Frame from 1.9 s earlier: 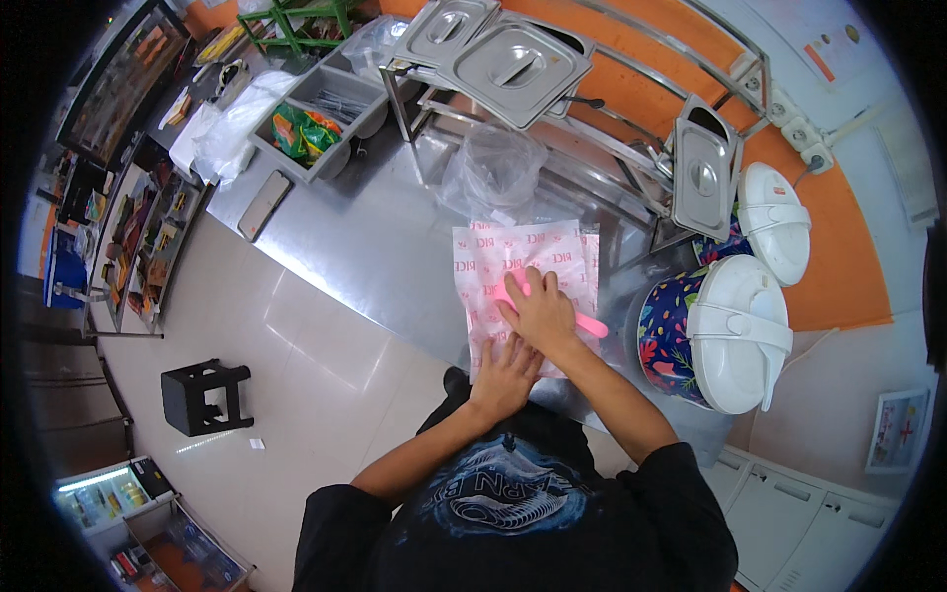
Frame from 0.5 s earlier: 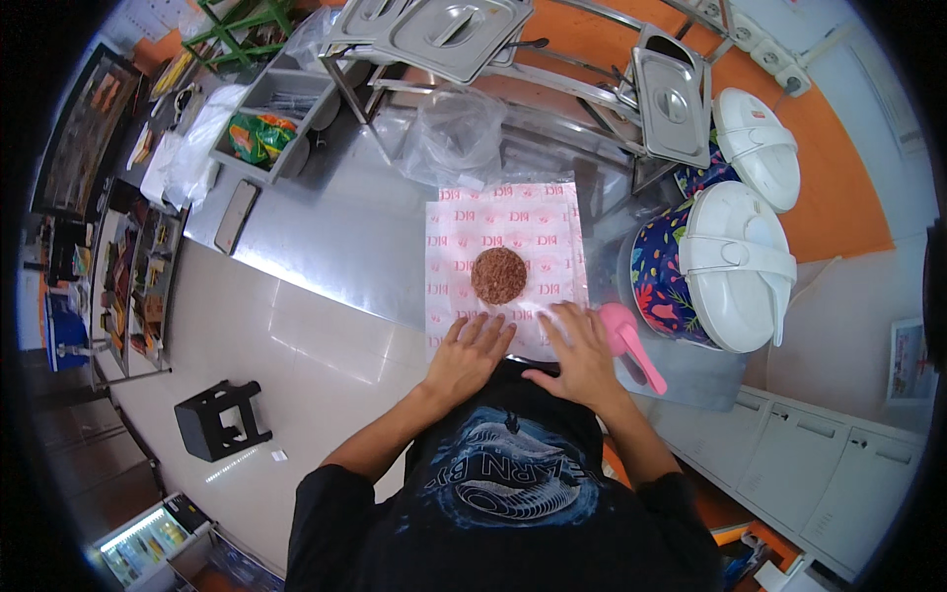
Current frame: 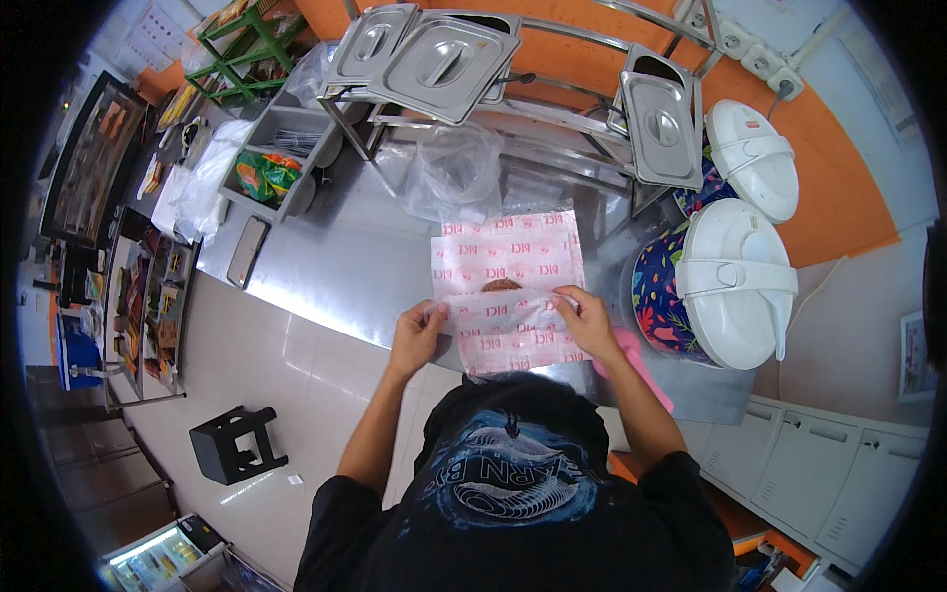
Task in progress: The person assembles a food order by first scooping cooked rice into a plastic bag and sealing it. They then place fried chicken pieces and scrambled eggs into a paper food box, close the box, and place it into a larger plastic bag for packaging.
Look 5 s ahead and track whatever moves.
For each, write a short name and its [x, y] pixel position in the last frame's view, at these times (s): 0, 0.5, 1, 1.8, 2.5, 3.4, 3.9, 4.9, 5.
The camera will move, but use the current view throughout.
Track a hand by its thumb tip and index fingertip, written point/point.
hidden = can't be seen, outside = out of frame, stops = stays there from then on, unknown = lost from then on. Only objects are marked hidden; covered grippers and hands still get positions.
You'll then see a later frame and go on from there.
pink-printed paper wrapper with rice: [505, 296] [505, 294] [506, 289] [507, 310] [506, 316] [504, 309] [518, 319] [197, 307] [182, 301]
left hand: [445, 306]/[449, 313] [496, 341]/[493, 310] [526, 342]/[514, 301] [506, 322]/[491, 291] [479, 331]/[483, 303] [476, 298]/[474, 277] [504, 342]/[495, 325] [198, 332]/[189, 322] [185, 323]/[176, 313]
right hand: [556, 304]/[552, 294] [553, 299]/[556, 283] [512, 258]/[507, 239] [523, 319]/[515, 297] [539, 329]/[536, 310] [534, 313]/[542, 302] [536, 341]/[539, 322] [196, 306]/[205, 282] [178, 293]/[184, 277]

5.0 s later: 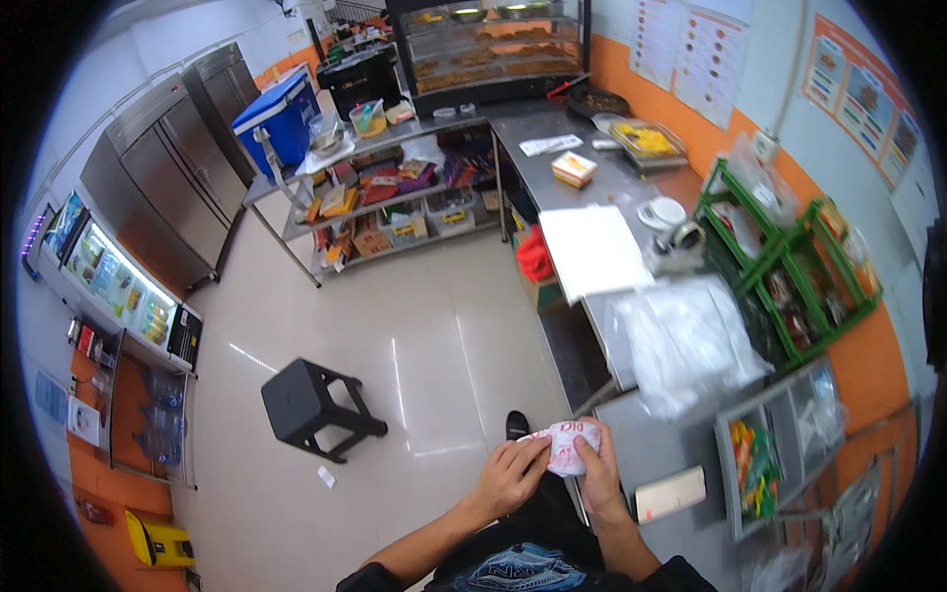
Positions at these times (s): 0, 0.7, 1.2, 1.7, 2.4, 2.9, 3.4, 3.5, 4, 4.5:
pink-printed paper wrapper with rice: [567, 445] [475, 191] [480, 153] [497, 144] [436, 194] [407, 274] [395, 244] [408, 236] [465, 176] [463, 118]
yellow paper food box: hidden hidden hidden hidden hidden hidden hidden hidden [425, 150] [485, 81]
left hand: [540, 464]/[548, 449] [471, 206]/[460, 197] [486, 156]/[477, 154] [485, 142]/[486, 142] [356, 239]/[352, 243] [328, 225]/[322, 222] [323, 225]/[320, 225] [320, 227]/[315, 229] [397, 174]/[399, 173] [454, 110]/[460, 112]
right hand: [576, 434]/[587, 414] [482, 178]/[479, 179] [487, 144]/[487, 147] [509, 132]/[502, 139] [445, 189]/[438, 195] [419, 271]/[415, 275] [411, 239]/[405, 242] [424, 231]/[419, 233] [468, 167]/[474, 170] [456, 112]/[474, 110]

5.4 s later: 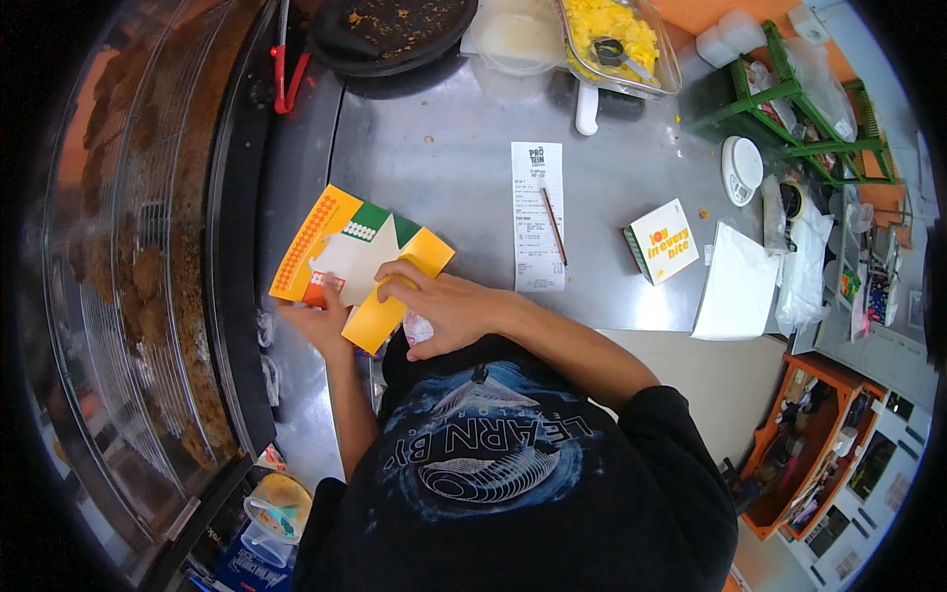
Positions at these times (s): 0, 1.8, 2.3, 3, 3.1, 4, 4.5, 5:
pink-printed paper wrapper with rice: [419, 326] hidden hidden hidden hidden [376, 306] stops
yellow paper food box: [360, 266] [404, 274] stops
clear plastic glove: [265, 329] [270, 331] [351, 366] [330, 387] [318, 393] [237, 409] [260, 388] [275, 403]
left hand: [324, 274]/[284, 281] [281, 328]/[267, 336] [385, 389]/[378, 388] [317, 398]/[320, 397] [303, 385]/[308, 386] [303, 403]/[287, 409] [334, 405]/[321, 405] [287, 402]/[283, 392]
right hand: [416, 356]/[387, 301] [444, 323]/[441, 314] [381, 372]/[357, 334] [342, 328]/[334, 299] [337, 335]/[320, 301] [254, 395]/[230, 350] [260, 370]/[257, 348] [281, 329]/[267, 373]

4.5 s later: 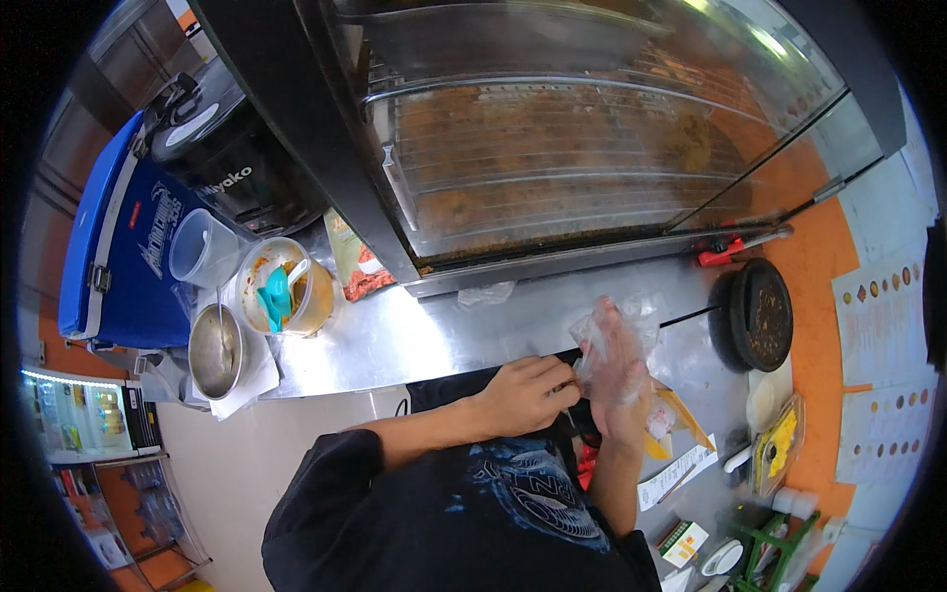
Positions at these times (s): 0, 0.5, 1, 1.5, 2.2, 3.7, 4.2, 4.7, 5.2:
clear plastic glove: [617, 349] [602, 367] [594, 361] [611, 343] [527, 297] hidden hidden hidden hidden
fried chicken piece: hidden hidden hidden hidden hidden hidden hidden [550, 163] [680, 404]
left hand: [559, 401]/[567, 394] [557, 355]/[556, 344] [549, 344]/[538, 340] [557, 413]/[579, 402] [509, 392]/[519, 382] [440, 345]/[440, 342] [438, 343]/[437, 339] [436, 340]/[435, 338] [568, 388]/[574, 385]
right hand: [642, 353]/[614, 322] [663, 362]/[601, 339] [643, 378]/[613, 329] [656, 376]/[644, 293] [487, 288]/[494, 247] [578, 57]/[583, 54] [550, 73]/[551, 62] [593, 173]/[584, 133] [715, 421]/[709, 392]

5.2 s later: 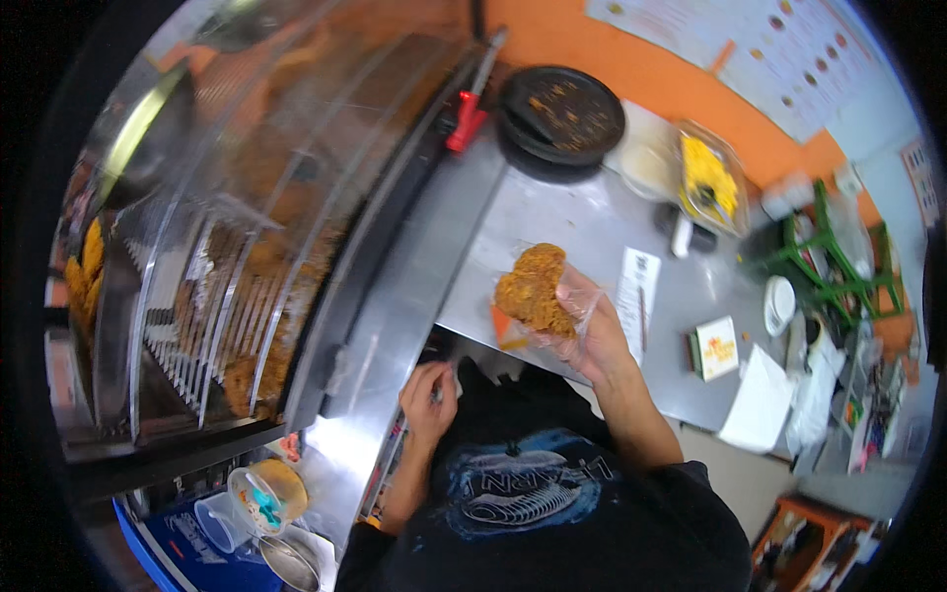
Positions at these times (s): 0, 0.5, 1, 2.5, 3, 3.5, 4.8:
yellow paper food box: [512, 326] [540, 279] [537, 292] [536, 305] stops
fried chicken piece: [534, 290] [589, 305] [556, 295] [568, 297] stops
left hand: [447, 372]/[446, 367] [554, 322]/[551, 283] [530, 330]/[510, 297] [437, 410]/[432, 396] [429, 401]/[423, 384] [406, 402]/[400, 390] [436, 394]/[435, 384]
right hand: [560, 286]/[539, 260] [600, 313]/[599, 290] [546, 313]/[550, 287] [249, 396]/[246, 381] [240, 390]/[230, 362] [212, 298]/[220, 297] [344, 350]/[339, 323]

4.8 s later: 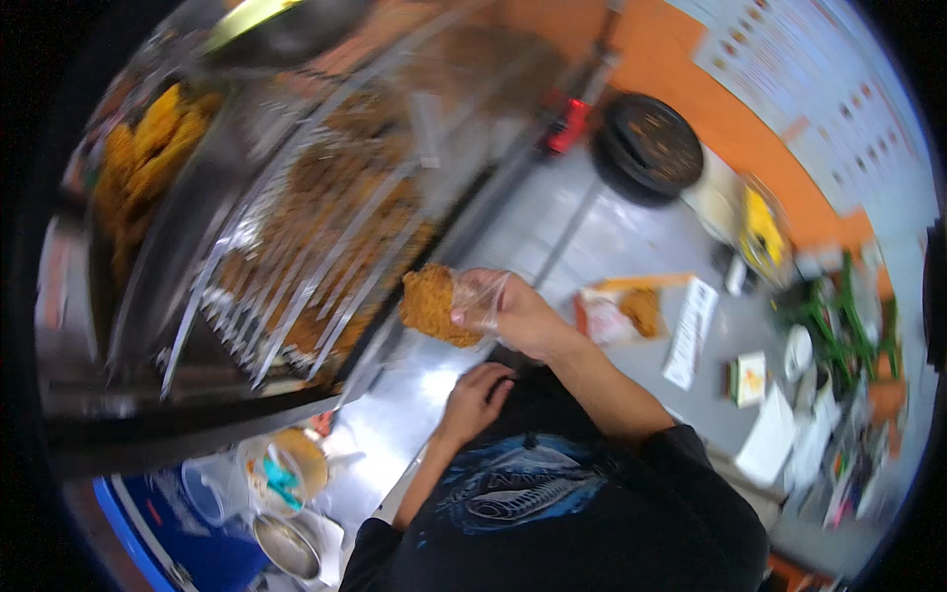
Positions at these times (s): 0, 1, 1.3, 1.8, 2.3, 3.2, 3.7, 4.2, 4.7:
yellow paper food box: [629, 309] [614, 301] [614, 302] [622, 306] [620, 302] [582, 303] [586, 313] [644, 301] [644, 301]
fried chicken piece: [438, 305] [625, 307] [635, 308] stops
metal serving spoon: [765, 247] [765, 247] [765, 247] [765, 247] [765, 247] [752, 240] [753, 227] [751, 231] [756, 250]
left hand: [511, 383]/[510, 373] [599, 336]/[590, 304] [598, 340]/[593, 308] [604, 343]/[604, 301] [612, 330]/[616, 297] [552, 314]/[542, 292] [568, 340]/[556, 297] [752, 302]/[736, 272] [737, 250]/[727, 225]
right hand: [454, 321]/[443, 292] [614, 329]/[623, 315] [630, 317]/[631, 307] [666, 312]/[667, 305] [658, 336]/[660, 330] [754, 247]/[753, 250] [752, 250]/[749, 248] [748, 259]/[746, 260] [750, 274]/[747, 273]

